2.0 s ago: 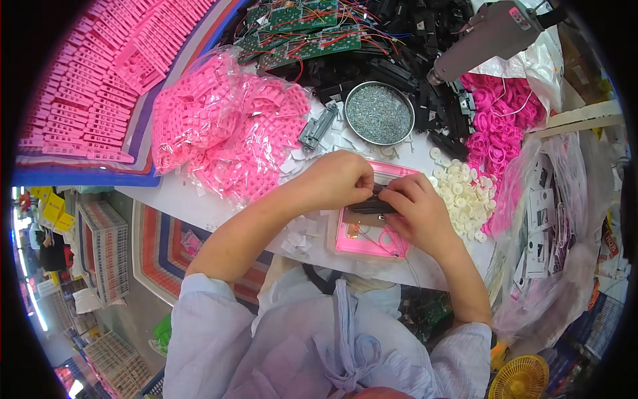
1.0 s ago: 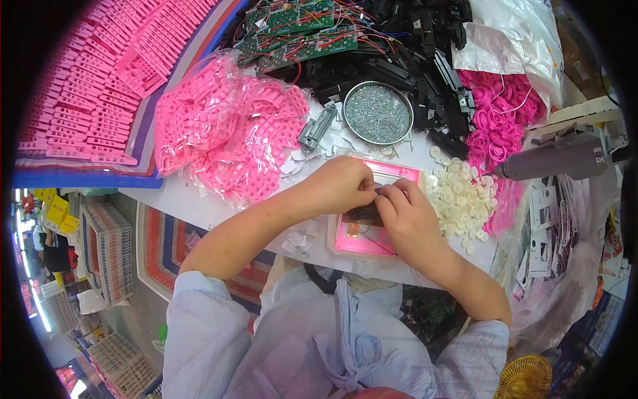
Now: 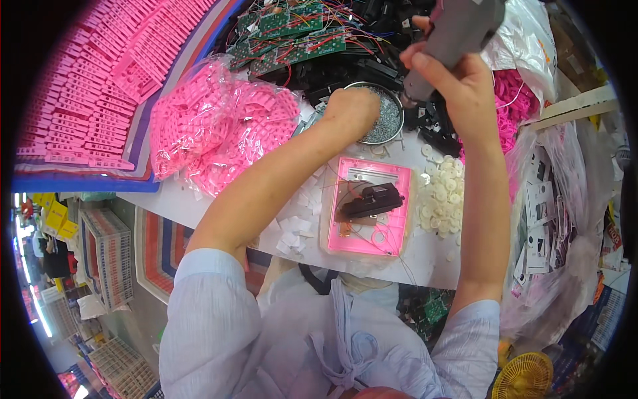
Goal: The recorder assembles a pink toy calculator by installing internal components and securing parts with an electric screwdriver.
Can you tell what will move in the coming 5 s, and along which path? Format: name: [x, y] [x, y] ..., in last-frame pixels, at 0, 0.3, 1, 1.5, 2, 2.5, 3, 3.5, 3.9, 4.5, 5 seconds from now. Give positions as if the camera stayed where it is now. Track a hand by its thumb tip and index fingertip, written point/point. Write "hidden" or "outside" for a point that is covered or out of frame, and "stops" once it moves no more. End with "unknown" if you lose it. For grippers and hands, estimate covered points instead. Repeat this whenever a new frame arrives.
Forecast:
grey electric screwdriver: [454, 35] [503, 137] [499, 253] [469, 225] [456, 234] [493, 143] [535, 37] [535, 37] [535, 37] [483, 107] [508, 212]
black plastic slot module: [372, 200] [372, 200] [378, 197] [367, 204] [363, 206] [373, 198] [374, 176] stops
left hand: [374, 115]/[365, 109] [384, 174]/[374, 166] [369, 226]/[368, 205] [362, 224]/[360, 198] [361, 225]/[360, 198] [362, 220]/[363, 195] [359, 210]/[344, 171] [364, 213]/[362, 172] [363, 119]/[362, 118] [372, 123]/[359, 130] [380, 225]/[380, 213]
right hand: [417, 58]/[419, 28] [452, 143]/[455, 115] [420, 247]/[434, 217] [389, 209]/[404, 190] [371, 209]/[380, 198] [386, 214]/[393, 143] [389, 171]/[396, 179] [390, 189]/[390, 172] [393, 190]/[394, 169] [415, 150]/[408, 99] [435, 219]/[447, 161]

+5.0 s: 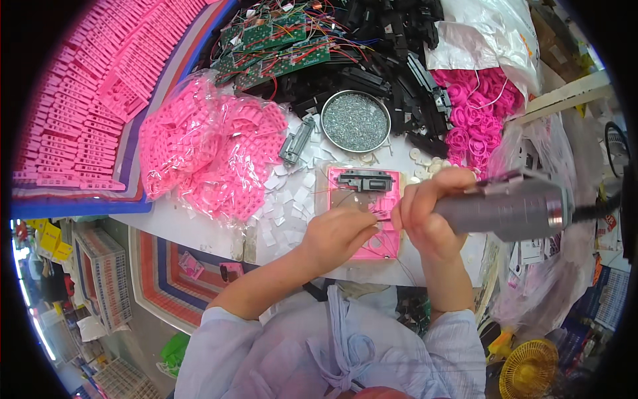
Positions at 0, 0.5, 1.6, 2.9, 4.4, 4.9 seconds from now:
grey electric screwdriver: [498, 209] [487, 222] [510, 225] [469, 102] [520, 130] [520, 130]
left hand: [374, 232]/[373, 220] [378, 239]/[380, 225] [376, 235]/[380, 226] [355, 195]/[362, 175] [355, 233]/[358, 227] [352, 224]/[353, 220]
right hand: [428, 225]/[436, 168] [420, 242]/[429, 191] [454, 245]/[466, 188] [418, 135]/[419, 112] [384, 215]/[387, 210] [460, 145]/[457, 137]

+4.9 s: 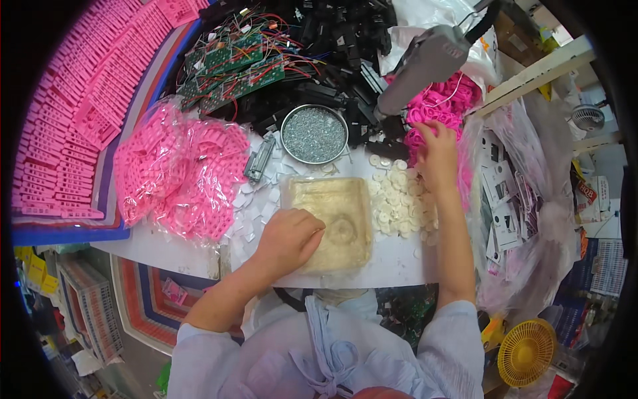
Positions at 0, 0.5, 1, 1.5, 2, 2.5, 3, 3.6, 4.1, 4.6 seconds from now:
small magenta knob: hidden [374, 208] [346, 231] [345, 232] [342, 228] [338, 232] [338, 232] hidden hidden hidden
pink panel with keypad holes: hidden hidden [85, 125] [89, 127] [101, 110] [290, 195] [316, 215] [301, 217] [286, 212] [308, 203]
printed cartoon face card: hidden hidden hidden hidden hidden hidden [423, 247] [301, 225] [276, 213] [262, 210]
left hand: [320, 233]/[320, 229] [312, 233]/[313, 227] [145, 125]/[139, 122] [120, 119]/[115, 118] [79, 142]/[77, 124] [245, 212]/[241, 183] [286, 237]/[276, 198] [272, 226]/[259, 194] [288, 230]/[220, 178] [272, 232]/[202, 192]
right hand: [420, 145]/[417, 138] [388, 192]/[387, 187] [348, 220]/[346, 217] [352, 231]/[348, 219] [356, 227]/[354, 215] [494, 202]/[499, 186] [455, 253]/[455, 230] [356, 242]/[364, 195] [330, 227]/[326, 194] [333, 216]/[322, 206]

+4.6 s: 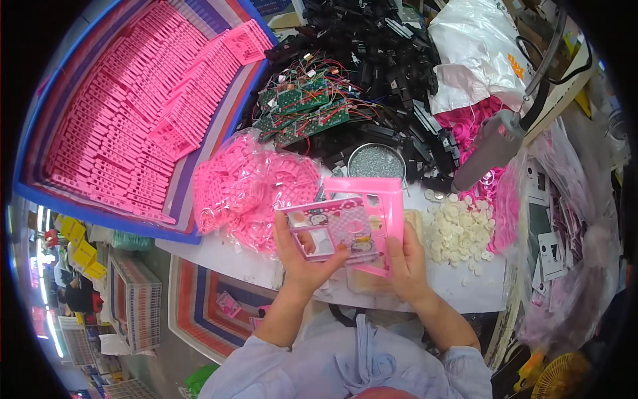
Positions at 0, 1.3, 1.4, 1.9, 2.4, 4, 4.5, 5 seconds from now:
pink panel with keypad holes: [367, 221] [361, 242] [363, 246] [350, 232] [362, 226] [387, 247] stops
printed cartoon face card: [329, 231] [350, 252] [353, 257] [348, 245] [355, 235] hidden hidden hidden
left hand: [336, 251]/[279, 211] [352, 257]/[318, 215] [350, 256]/[317, 213] [306, 220]/[318, 211] [312, 220]/[331, 223] [380, 289]/[387, 264] [385, 285]/[391, 263] [394, 253]/[389, 265]
right hand: [388, 239]/[380, 230] [374, 266]/[364, 238] [373, 272]/[363, 240] [381, 278]/[376, 251] [388, 269]/[386, 244] [434, 234]/[433, 220] [433, 200]/[433, 195] [405, 265]/[404, 254]

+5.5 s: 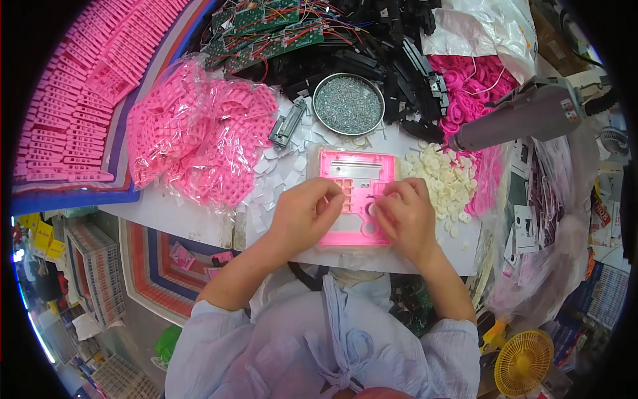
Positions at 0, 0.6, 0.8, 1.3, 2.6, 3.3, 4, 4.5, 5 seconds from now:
grey electric screwdriver: [520, 118] [520, 118] [520, 118] [490, 72] [446, 221] [482, 214] [444, 122] [463, 172] [436, 219]
left hand: [340, 201]/[340, 196] [352, 137]/[347, 132] [347, 104]/[344, 97] [360, 108]/[349, 110] [363, 235]/[363, 221] [349, 232]/[358, 220] [430, 160]/[423, 90] [408, 185]/[417, 119] [357, 232]/[361, 219]
right hand: [380, 207]/[384, 201] [375, 206]/[380, 200] [383, 198]/[391, 186] [456, 100]/[460, 67] [387, 215]/[400, 201] [417, 218]/[424, 189] [391, 135]/[405, 119] [395, 171]/[412, 152] [376, 208]/[390, 199]

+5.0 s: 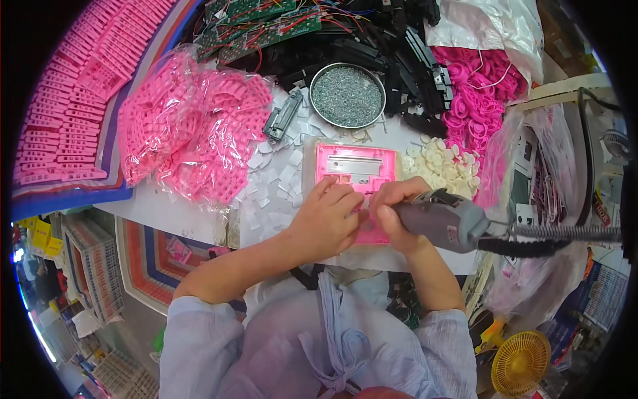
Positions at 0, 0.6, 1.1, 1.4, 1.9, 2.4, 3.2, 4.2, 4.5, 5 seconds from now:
grey electric screwdriver: [439, 219] [503, 213] [502, 164] [499, 158] [450, 213] [464, 213] [504, 200] [452, 36] stops
small white plastic disc: [369, 206] [369, 206] [369, 206] [369, 206] [369, 206] [369, 206] hidden [388, 197] [385, 201] [342, 217]
left hand: [355, 230]/[359, 216] [359, 223]/[369, 206] [365, 211]/[373, 200] [366, 210]/[371, 202] [358, 197]/[363, 191] [361, 204]/[366, 198] [368, 199]/[367, 197] [382, 197]/[383, 185] [369, 206]/[376, 183] [342, 225]/[342, 217]
right hand: [375, 207]/[390, 197] [438, 210]/[451, 181] [441, 161]/[453, 135] [439, 156]/[451, 131] [381, 207]/[398, 193] [401, 210]/[415, 187] [439, 201]/[452, 173] [387, 199]/[389, 190] [388, 202]/[391, 196] [490, 132]/[518, 101]

